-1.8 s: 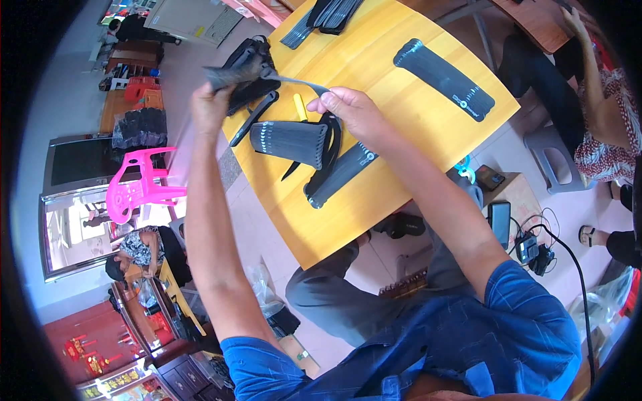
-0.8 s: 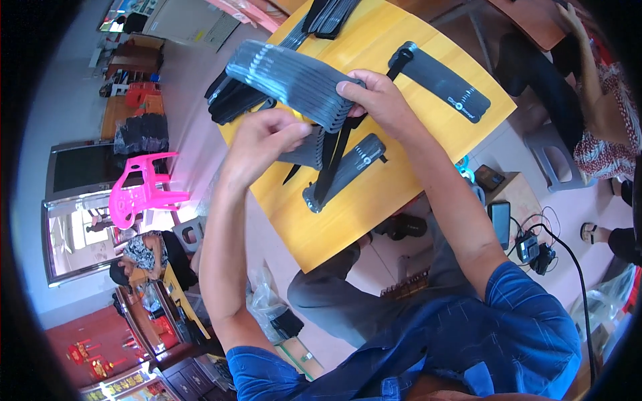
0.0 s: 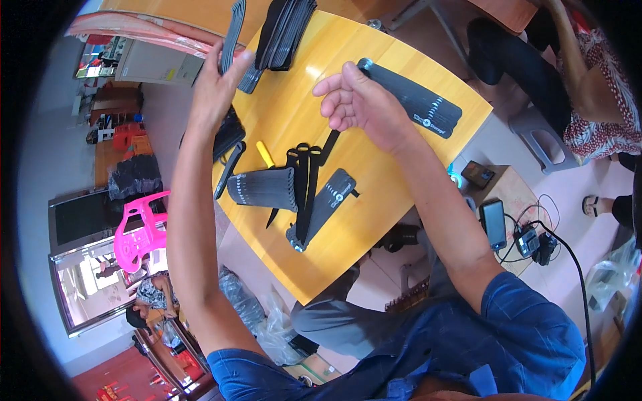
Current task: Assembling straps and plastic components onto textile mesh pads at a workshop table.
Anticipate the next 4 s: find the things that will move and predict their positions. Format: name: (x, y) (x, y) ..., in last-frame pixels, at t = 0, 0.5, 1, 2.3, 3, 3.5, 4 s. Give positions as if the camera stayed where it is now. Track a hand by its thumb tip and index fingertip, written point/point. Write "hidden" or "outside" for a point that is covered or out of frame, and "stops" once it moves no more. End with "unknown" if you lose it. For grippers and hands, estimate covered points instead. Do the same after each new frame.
sheet of overlapped grey straps: (233, 32) (271, 16) (274, 15) (287, 37) (247, 69) stops
left hand: (251, 56)/(223, 45) (290, 32)/(253, 26) (285, 30)/(251, 24) (290, 28)/(258, 15) (286, 201)/(286, 169) (287, 198)/(285, 161) (295, 183)/(281, 165)
right hand: (350, 61)/(316, 94) (356, 56)/(321, 93) (355, 59)/(323, 94) (346, 66)/(321, 96) (302, 168)/(298, 164) stops

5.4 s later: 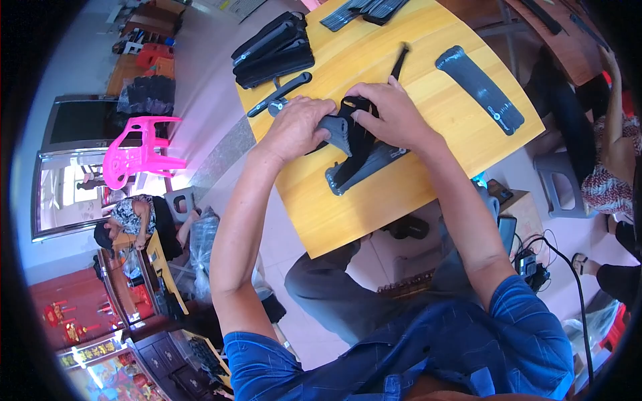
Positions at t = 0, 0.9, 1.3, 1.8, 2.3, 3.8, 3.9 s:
sheet of overlapped grey straps: (309, 122) (244, 185) (192, 275) (216, 248) (270, 162) (424, 32) (424, 32)
single black hook-and-loop strap: (396, 70) hidden hidden (371, 61) (369, 85) stops
bunch of black looped straps: (359, 142) (337, 117) (308, 83) (312, 117) (281, 136) stops
left hand: (325, 135)/(331, 114) (296, 155)/(293, 141) (203, 258)/(190, 254) (199, 230)/(197, 218) (255, 136)/(261, 131) (373, 73)/(365, 61) (373, 77)/(367, 64)
right hand: (357, 113)/(353, 97) (324, 86)/(330, 91) (328, 27)/(331, 31) (317, 82)/(324, 77) (329, 118)/(326, 102) (471, 47)/(474, 39) (467, 54)/(470, 43)

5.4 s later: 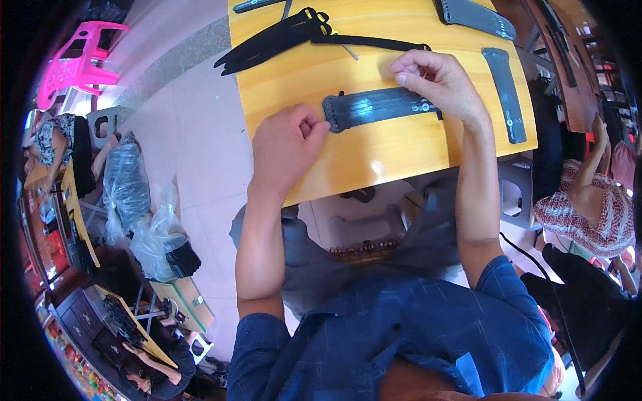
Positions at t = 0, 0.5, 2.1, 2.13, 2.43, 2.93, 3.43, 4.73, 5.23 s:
single black hook-and-loop strap: (371, 42) (371, 42) (371, 42) (371, 42) (384, 51) (384, 44) (374, 26) (400, 64) (380, 121)
bunch of black looped straps: (271, 42) (271, 42) (271, 42) (271, 42) (285, 36) (287, 40) (300, 48) (276, 41) (276, 41)
left hand: (322, 126)/(314, 128) (320, 123)/(312, 122) (320, 108)/(317, 96) (312, 97)/(309, 83) (290, 49)/(273, 19) (296, 53)/(287, 51) (318, 58)/(314, 60) (346, 90)/(360, 92) (329, 133)/(330, 139)
right hand: (395, 78)/(393, 77) (369, 110)/(372, 105) (361, 47)/(362, 31) (355, 46)/(355, 30) (338, 55)/(334, 37) (339, 55)/(333, 39) (337, 56)/(337, 48) (484, 41)/(480, 41) (447, 110)/(450, 108)

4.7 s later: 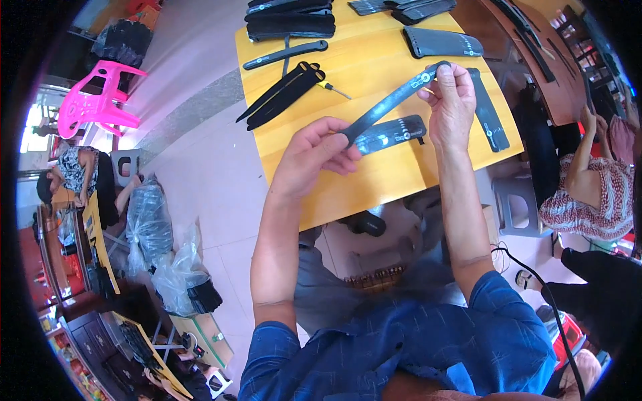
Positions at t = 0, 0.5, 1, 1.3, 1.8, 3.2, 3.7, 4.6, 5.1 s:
single black hook-and-loop strap: (389, 102) (381, 152) (380, 145) (379, 145) (377, 145) (378, 148) (378, 149) (384, 147) (384, 149)
left hand: (338, 130)/(350, 130) (331, 168)/(333, 174) (328, 169)/(329, 180) (328, 168)/(328, 180) (329, 166)/(326, 178) (330, 161)/(323, 170) stops
right hand: (442, 67)/(440, 67) (429, 135)/(431, 133) (429, 133)/(431, 132) (428, 134)/(429, 133) (427, 133)/(427, 133) (424, 127)/(425, 128) stops

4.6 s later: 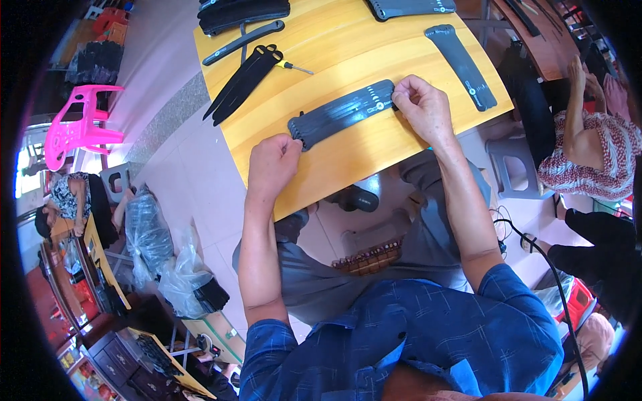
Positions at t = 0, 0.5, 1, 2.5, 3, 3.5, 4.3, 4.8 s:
bunch of black looped straps: (243, 83) (243, 83) (243, 83) (243, 83) (243, 83) (251, 79) (261, 74) (258, 79)
yellow-handled screwdriver: (291, 66) (291, 66) (291, 66) (291, 66) (291, 66) (285, 63) (277, 58) hidden
left hand: (297, 144)/(295, 159) (298, 144)/(294, 154) (301, 142)/(297, 150) (349, 182)/(323, 133) (344, 172)/(319, 128) (219, 101)/(201, 99) (249, 103)/(238, 97) (246, 107)/(241, 103)
right hand: (395, 96)/(397, 94) (395, 95)/(397, 93) (397, 95)/(400, 95) (351, 166)/(349, 117) (387, 130)/(411, 89) (268, 117)/(258, 84) (293, 68)/(296, 62) (278, 41)/(266, 34)

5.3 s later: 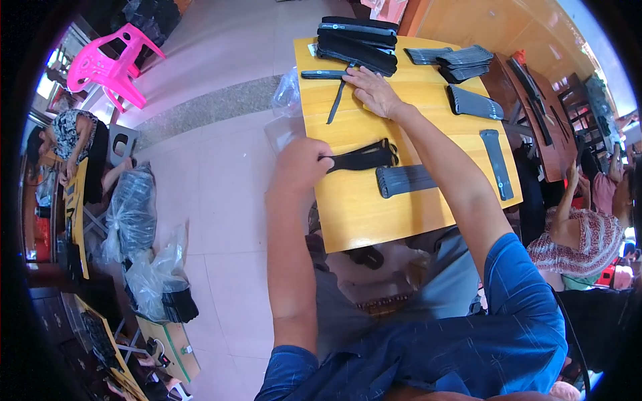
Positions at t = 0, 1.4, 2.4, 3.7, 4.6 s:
bunch of black looped straps: (359, 158) (424, 112) (412, 117) (452, 114) (401, 133)
left hand: (325, 157)/(324, 150) (400, 153)/(402, 144) (391, 157)/(390, 154) (264, 136)/(260, 135) (423, 164)/(414, 172)
right hand: (356, 90)/(345, 75) (413, 135)/(404, 134) (409, 150)/(401, 163) (444, 132)/(433, 133) (425, 153)/(409, 170)

